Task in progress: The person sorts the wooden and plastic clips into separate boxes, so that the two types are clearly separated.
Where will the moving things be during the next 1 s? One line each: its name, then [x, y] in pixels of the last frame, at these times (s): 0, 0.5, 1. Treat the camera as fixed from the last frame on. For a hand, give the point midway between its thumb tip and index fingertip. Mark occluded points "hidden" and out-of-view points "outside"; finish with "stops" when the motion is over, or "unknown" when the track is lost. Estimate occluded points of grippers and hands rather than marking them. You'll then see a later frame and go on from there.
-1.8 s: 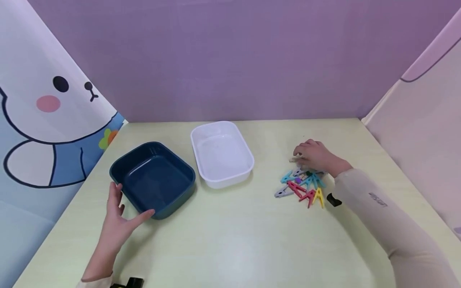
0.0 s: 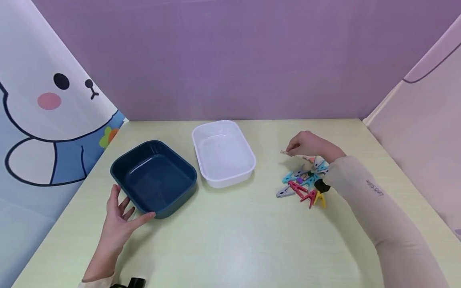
small wooden clip with white decoration: [285, 152] [271, 143] [254, 142]
right hand: [286, 154] [273, 145] [254, 144]

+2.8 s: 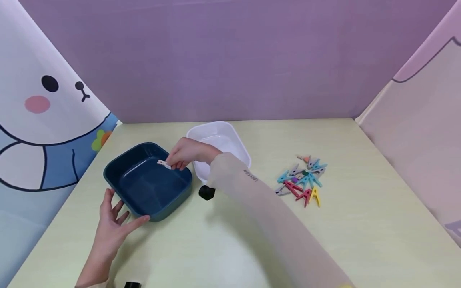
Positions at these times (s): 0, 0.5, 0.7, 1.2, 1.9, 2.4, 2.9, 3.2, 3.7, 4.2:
small wooden clip with white decoration: [164, 164] [148, 182] [148, 188] [152, 194] [153, 203] stops
right hand: [166, 164] [149, 183] [150, 190] [155, 196] [149, 192] [154, 187] [177, 173] [197, 162] [224, 153] [253, 146]

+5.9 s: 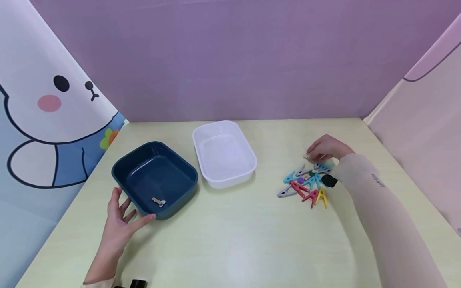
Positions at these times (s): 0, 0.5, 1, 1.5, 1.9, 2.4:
small wooden clip with orange decoration: [309, 157] [309, 158] [306, 152] [297, 147] [287, 143] [269, 138]
right hand: [306, 155] [306, 158] [303, 152] [294, 147] [284, 143] [266, 137]

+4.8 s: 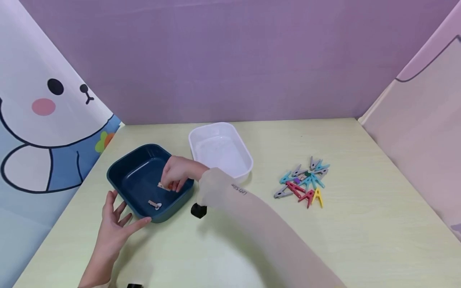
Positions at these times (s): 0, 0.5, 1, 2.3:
small wooden clip with orange decoration: [164, 186] [162, 196] stops
right hand: [162, 187] [160, 197] [159, 196] [199, 163]

